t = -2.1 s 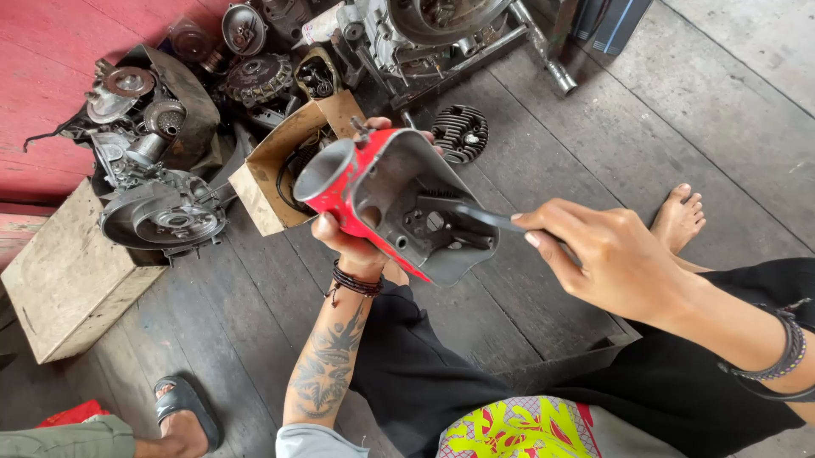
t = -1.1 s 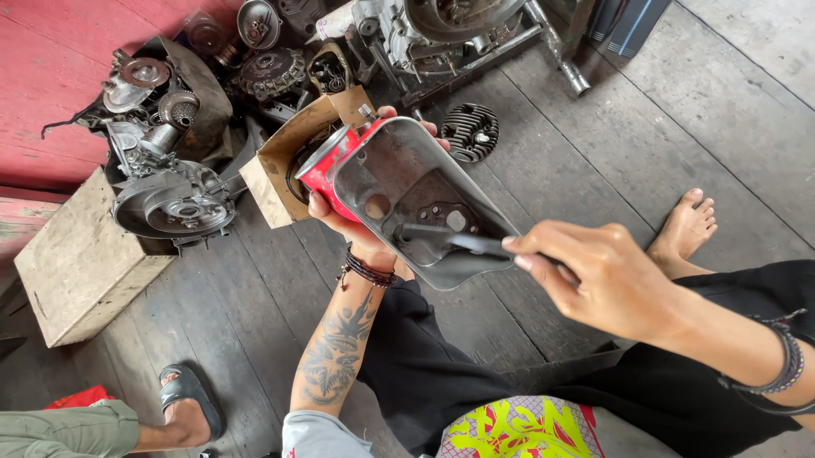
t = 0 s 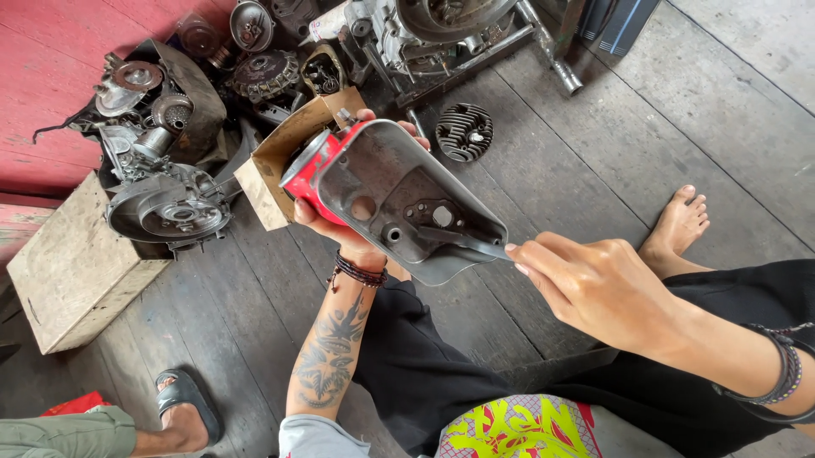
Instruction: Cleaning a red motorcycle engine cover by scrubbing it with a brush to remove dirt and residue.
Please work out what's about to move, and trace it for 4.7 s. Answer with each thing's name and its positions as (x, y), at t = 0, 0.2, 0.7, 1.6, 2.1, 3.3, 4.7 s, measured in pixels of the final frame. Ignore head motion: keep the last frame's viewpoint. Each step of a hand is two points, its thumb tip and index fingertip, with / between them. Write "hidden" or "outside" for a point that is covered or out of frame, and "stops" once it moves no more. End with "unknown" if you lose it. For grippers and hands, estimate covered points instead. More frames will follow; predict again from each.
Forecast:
right hand: (533, 263)/(520, 250) (535, 253)/(524, 245) (536, 247)/(527, 241) (541, 246)/(525, 236) (545, 253)/(531, 248) (553, 259)/(532, 251) (543, 250)/(526, 238)

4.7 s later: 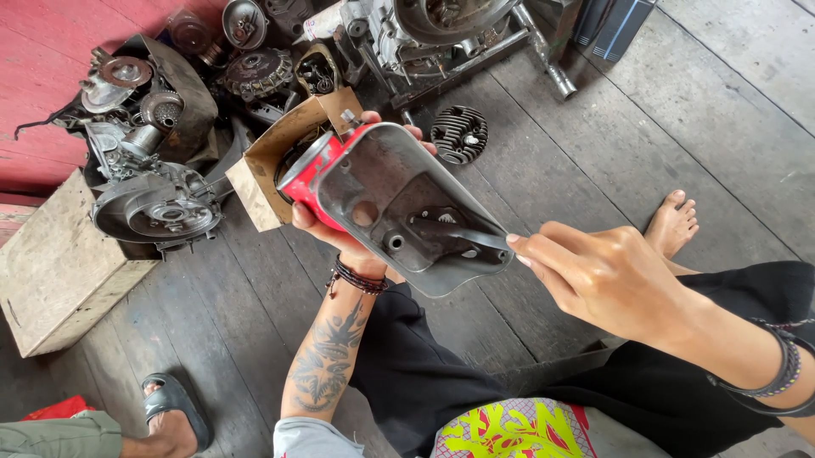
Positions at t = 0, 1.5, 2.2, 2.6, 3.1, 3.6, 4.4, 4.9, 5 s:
left hand: (298, 209)/(374, 118) (309, 220)/(380, 123) (302, 214)/(374, 122) (300, 213)/(363, 117) (294, 226)/(355, 120) (283, 215)/(346, 117) (279, 232)/(336, 116) (278, 238)/(336, 122) (290, 236)/(338, 123)

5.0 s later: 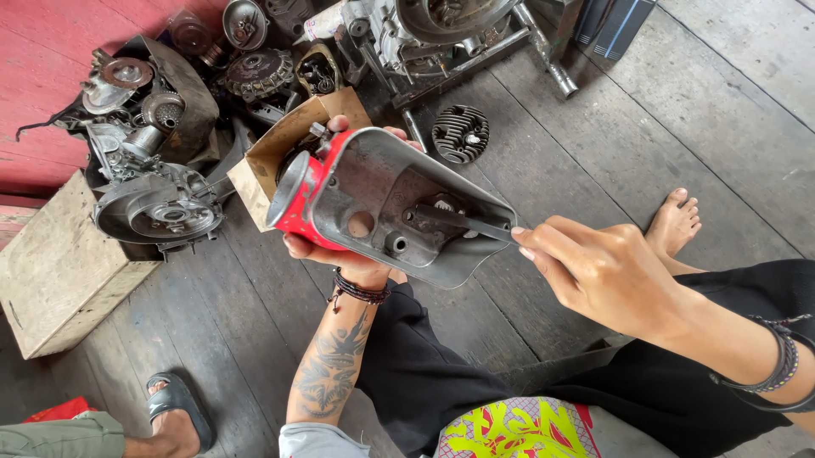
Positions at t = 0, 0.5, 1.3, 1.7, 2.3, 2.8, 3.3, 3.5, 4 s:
red metal engine cover: (391, 206) (392, 207) (402, 204) (401, 210) (411, 208) (417, 213) (391, 215) (382, 218) (365, 207)
black scrubbing brush: (497, 232) (505, 217) (506, 220) (511, 232) (512, 229) (561, 225) (529, 232) (545, 207) (519, 268)
left hand: (294, 237)/(342, 124) (289, 246)/(347, 123) (316, 236)/(366, 122) (353, 265)/(379, 131) (384, 279)/(373, 149) (422, 283)/(411, 149) (376, 285)/(373, 141) (361, 286)/(357, 141) (314, 271)/(302, 144)
right hand: (539, 245)/(530, 240) (539, 239)/(534, 230) (539, 228)/(530, 216) (545, 246)/(538, 237) (557, 244)/(536, 223) (611, 248)/(603, 237) (566, 238)/(561, 235) (582, 211)/(586, 211) (559, 289)/(552, 278)

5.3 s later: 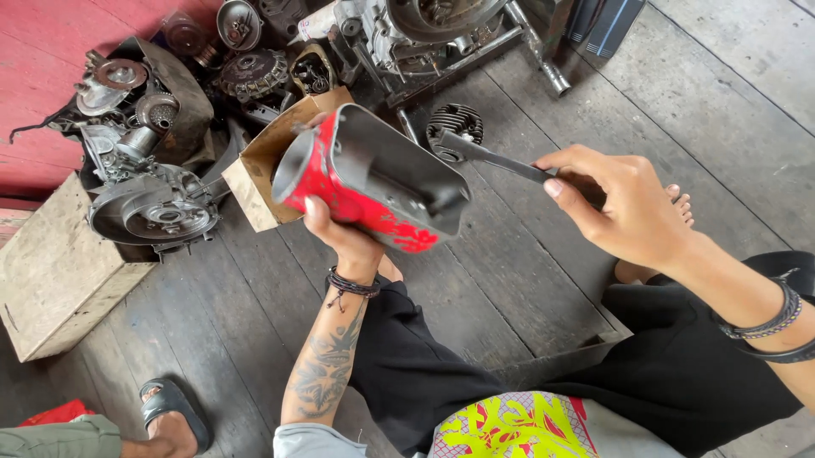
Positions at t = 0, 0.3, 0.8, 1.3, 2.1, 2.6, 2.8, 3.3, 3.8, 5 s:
red metal engine cover: (371, 179) (403, 196) (423, 205) (413, 196) (454, 155) (523, 210) (478, 175) (471, 170) (468, 180) (438, 168)
black scrubbing brush: (522, 169) (511, 212) (528, 191) (532, 178) (555, 130) (589, 57) (631, 44) (567, 189) (532, 226) (536, 226)
left hand: (311, 204)/(333, 162) (323, 178)/(365, 157) (370, 183)/(400, 171) (342, 187)/(383, 142) (286, 208)/(391, 114) (459, 227)/(480, 222) (431, 210)/(453, 190) (463, 224)/(462, 184) (468, 200)/(440, 159) (412, 183)/(444, 192)
right hand: (550, 187)/(539, 171) (541, 224)/(525, 208) (564, 203)/(549, 188) (564, 199)/(558, 183) (537, 112)/(529, 145) (583, 155)/(546, 96) (661, 77)/(602, 55) (603, 197)/(578, 176) (571, 232)/(537, 229) (568, 234)/(549, 212)

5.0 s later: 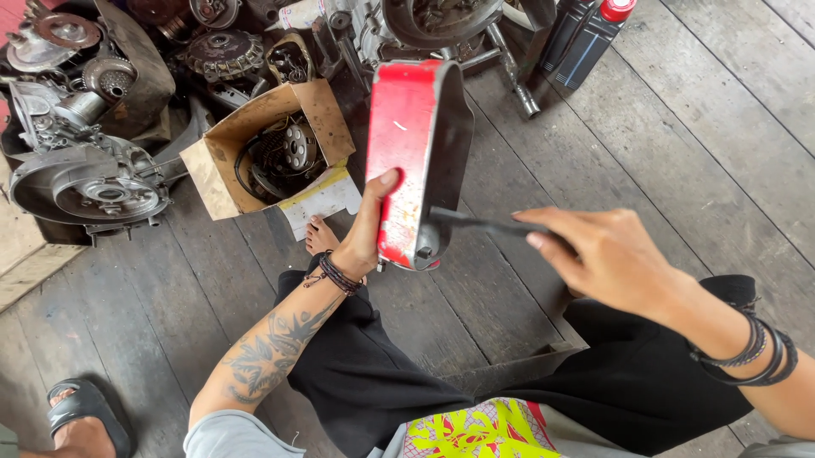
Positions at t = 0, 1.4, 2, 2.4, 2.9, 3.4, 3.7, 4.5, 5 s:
red metal engine cover: (416, 165) (427, 181) (428, 184) (419, 179) (434, 197) (454, 220) (459, 211) (453, 200) (453, 200)
black scrubbing brush: (507, 228) (531, 164) (540, 158) (502, 227) (557, 163) (585, 143) (559, 148) (516, 189) (532, 175)
left hand: (390, 176)/(418, 190) (368, 160)/(419, 167) (371, 162)/(421, 172) (363, 153)/(422, 165) (391, 165)/(447, 174) (421, 185)/(463, 195) (436, 179)/(450, 210) (433, 172)/(439, 207) (430, 181)/(449, 215)
right hand: (535, 238)/(520, 216) (546, 153)/(546, 169) (558, 149)/(560, 163) (514, 214)/(522, 214) (566, 161)/(586, 165) (596, 140)/(614, 150) (582, 149)/(586, 164) (530, 193)/(546, 195) (542, 179)/(565, 183)

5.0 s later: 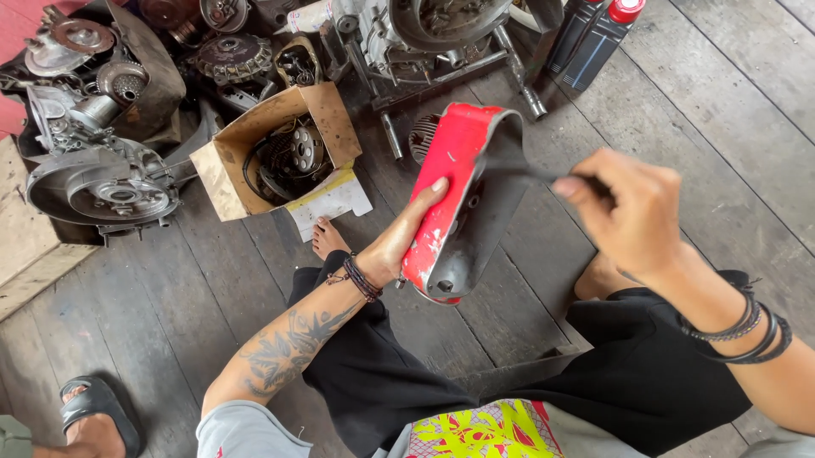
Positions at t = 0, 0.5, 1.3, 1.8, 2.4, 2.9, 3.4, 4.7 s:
red metal engine cover: (461, 201) (456, 190) (462, 198) (461, 196) (434, 168) (411, 153) (387, 145) (387, 147)
black scrubbing brush: (542, 177) (490, 257) (518, 210) (563, 150) (493, 256) (511, 249) (514, 242) (495, 257)
left hand: (438, 182)/(457, 216) (432, 166)/(442, 198) (437, 171)/(444, 209) (439, 186)/(443, 195) (393, 144)/(431, 162) (368, 140)/(413, 134) (334, 143)/(382, 125) (361, 149)/(399, 138)
right hand: (552, 181)/(576, 185) (502, 254)/(520, 253) (528, 208)/(545, 212) (588, 143)/(575, 179) (515, 250)/(513, 249) (524, 258)/(542, 251) (531, 249)/(551, 244) (509, 255)/(535, 256)

